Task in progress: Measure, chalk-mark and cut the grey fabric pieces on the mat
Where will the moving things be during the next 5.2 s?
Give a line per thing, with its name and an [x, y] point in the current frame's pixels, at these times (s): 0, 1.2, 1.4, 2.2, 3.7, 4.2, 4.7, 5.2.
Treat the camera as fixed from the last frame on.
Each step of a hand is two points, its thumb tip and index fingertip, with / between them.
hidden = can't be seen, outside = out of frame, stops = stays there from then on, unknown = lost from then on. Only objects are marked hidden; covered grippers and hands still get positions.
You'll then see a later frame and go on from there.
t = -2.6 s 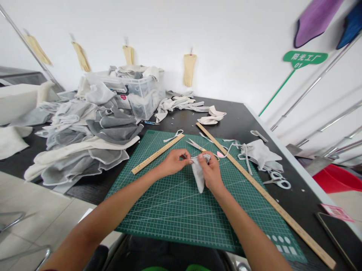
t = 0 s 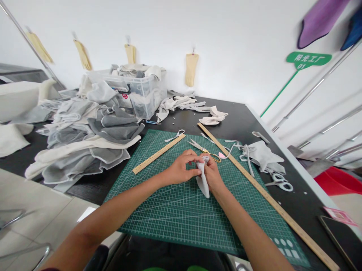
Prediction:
small folded grey fabric piece: [203, 178] [203, 179] [203, 178] [200, 172] [197, 174] [193, 167] [192, 165] [192, 160]
left hand: [202, 172]/[205, 163] [199, 171]/[192, 167] [200, 169]/[197, 167] [195, 165]/[194, 164] [196, 161]/[193, 162] [193, 154]/[188, 156] [193, 158]/[191, 155] [191, 155]/[189, 152]

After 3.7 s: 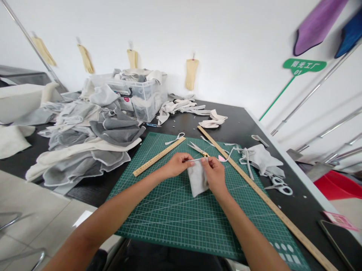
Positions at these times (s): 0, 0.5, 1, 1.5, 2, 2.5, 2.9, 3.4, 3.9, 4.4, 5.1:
small folded grey fabric piece: [197, 177] [193, 170] [192, 168] [192, 163] [189, 175] [190, 176] [190, 177] [191, 161] [189, 164] [188, 165] [206, 152]
left hand: [197, 164]/[193, 165] [193, 157]/[188, 159] [193, 161]/[191, 158] [192, 158]/[189, 155] [194, 159]/[191, 165] [196, 161]/[194, 166] [197, 161]/[189, 169] [191, 153]/[184, 156] [190, 160]/[186, 155] [190, 154]/[186, 153] [190, 155]/[188, 154]
right hand: [203, 159]/[203, 163] [193, 165]/[195, 162] [201, 159]/[202, 163] [201, 160]/[206, 159] [199, 162]/[199, 162] [199, 162]/[199, 163] [198, 162]/[200, 163] [195, 162]/[192, 160] [195, 164]/[193, 162] [195, 161]/[192, 163] [212, 152]/[210, 151]

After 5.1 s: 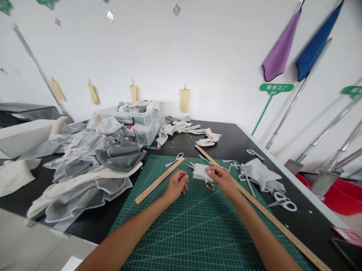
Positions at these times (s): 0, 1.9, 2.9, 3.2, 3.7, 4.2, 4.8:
small folded grey fabric piece: [203, 172] hidden [273, 183] stops
larger grey fabric piece: [260, 173] [257, 171] [191, 172] [189, 183] [189, 189] [187, 193] [187, 192]
left hand: [189, 176]/[187, 175] [179, 171]/[179, 166] [188, 176]/[188, 178] [191, 177]/[194, 185] [194, 184]/[189, 175] [190, 191]/[192, 187] [185, 191]/[178, 186]
right hand: [208, 172]/[207, 171] [266, 170]/[267, 170] [215, 170]/[207, 168] [195, 179]/[196, 177] [194, 184]/[200, 176] [192, 191]/[192, 189] [195, 190]/[194, 189]

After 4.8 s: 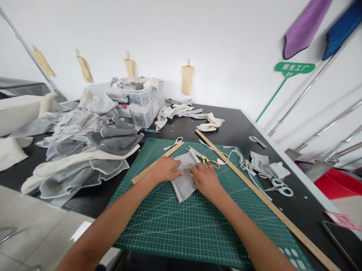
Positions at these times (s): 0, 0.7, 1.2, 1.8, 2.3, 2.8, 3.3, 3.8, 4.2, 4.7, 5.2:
larger grey fabric piece: [185, 175] [186, 176] [183, 177] [188, 182] [185, 184] [186, 182] [189, 182] [183, 181] stops
long wooden ruler: [252, 185] [252, 185] [252, 185] [252, 185] [252, 185] [252, 185] [252, 185] [251, 186] [252, 187] [254, 180] [264, 176]
left hand: [183, 175]/[176, 169] [185, 172]/[189, 169] [180, 163]/[171, 165] [186, 171]/[178, 170] [184, 168]/[185, 160] [174, 163]/[174, 155] [164, 161]/[176, 155] [182, 179]/[182, 169] [187, 185]/[181, 169] [188, 184]/[181, 169] [188, 185]/[187, 166]
right hand: [193, 174]/[192, 173] [179, 184]/[186, 177] [192, 187]/[190, 190] [189, 187]/[197, 189] [193, 180]/[195, 175] [203, 181]/[210, 185] [221, 189]/[222, 182] [233, 165]/[236, 165] [233, 167]/[236, 167] [229, 161]/[235, 159] [242, 155]/[246, 158]

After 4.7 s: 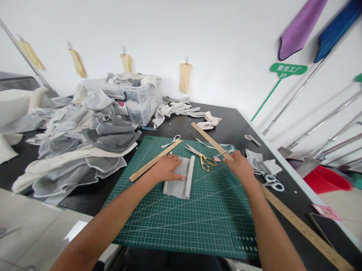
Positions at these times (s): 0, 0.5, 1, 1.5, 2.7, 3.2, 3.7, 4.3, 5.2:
larger grey fabric piece: [179, 177] [179, 177] [188, 180] [189, 186] [185, 189] [182, 188] [181, 187] [177, 188] [177, 188]
long wooden ruler: [249, 176] [259, 172] [202, 188] [218, 192] [221, 197] [217, 196] [220, 206] [217, 210] [225, 216]
left hand: [186, 180]/[179, 166] [186, 181]/[185, 163] [192, 181]/[195, 168] [187, 195]/[186, 173] [160, 188]/[165, 189] [156, 191]/[155, 187] [153, 192]/[154, 189] [147, 193]/[148, 189] [147, 192]/[148, 190]
right hand: [226, 158]/[232, 156] [238, 153]/[241, 155] [179, 180]/[184, 165] [188, 181]/[191, 180] [205, 198]/[207, 186] [196, 187]/[198, 183] [209, 198]/[207, 197] [208, 201]/[201, 196] [190, 200]/[189, 191]

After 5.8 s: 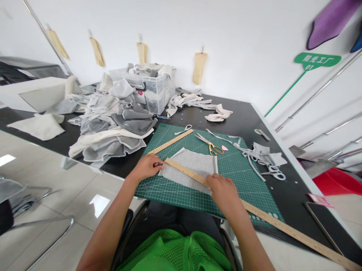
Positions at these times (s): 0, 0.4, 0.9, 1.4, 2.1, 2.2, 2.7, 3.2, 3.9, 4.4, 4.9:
larger grey fabric piece: [189, 169] [190, 170] [192, 169] [186, 166] [183, 166] stops
long wooden ruler: [242, 203] [242, 204] [242, 203] [232, 196] [224, 188] [222, 186] [218, 179] [219, 174] [216, 180] [217, 180] [220, 181]
left hand: [164, 167]/[165, 165] [163, 166]/[165, 165] [179, 169]/[176, 162] [177, 177]/[178, 174] [176, 173]/[173, 173] [176, 172]/[173, 173] [174, 173]/[170, 174] [173, 170]/[170, 171] [169, 177]/[170, 176] [172, 173]/[167, 175] [163, 175]/[165, 164]
right hand: [214, 185]/[209, 185] [217, 187]/[210, 186] [214, 186]/[207, 185] [201, 185]/[192, 176] [176, 203]/[183, 185] [179, 204]/[189, 185] [188, 198]/[199, 182] [183, 198]/[194, 179] [199, 197]/[212, 182] [205, 188]/[207, 181] [209, 181]/[204, 177]

